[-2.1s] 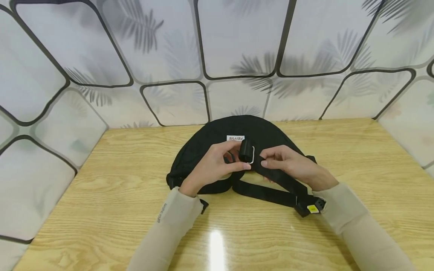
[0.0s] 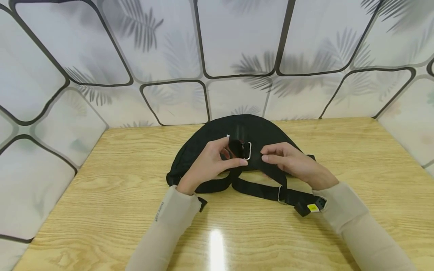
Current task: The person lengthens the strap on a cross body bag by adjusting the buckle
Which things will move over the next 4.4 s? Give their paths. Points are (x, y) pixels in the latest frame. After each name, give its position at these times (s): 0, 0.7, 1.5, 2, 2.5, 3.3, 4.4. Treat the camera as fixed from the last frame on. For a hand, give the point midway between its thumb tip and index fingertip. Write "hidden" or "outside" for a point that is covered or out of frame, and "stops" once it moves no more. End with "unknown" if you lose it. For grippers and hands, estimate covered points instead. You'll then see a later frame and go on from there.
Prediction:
left hand: (244, 157) (255, 165) (255, 166) (253, 164) (250, 164) (242, 165) (231, 166)
right hand: (262, 162) (259, 161) (255, 155) (255, 160) (260, 163) (277, 165) (293, 166)

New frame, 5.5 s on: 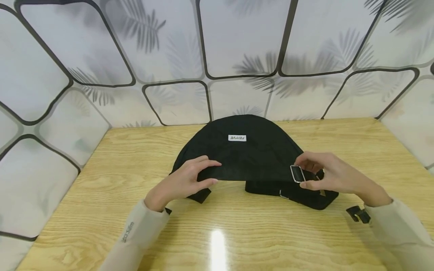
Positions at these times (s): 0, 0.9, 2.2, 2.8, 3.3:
left hand: (218, 173) (217, 180) (267, 177) (266, 186) (249, 183)
right hand: (297, 176) (299, 183) (314, 198) (315, 198) (320, 186)

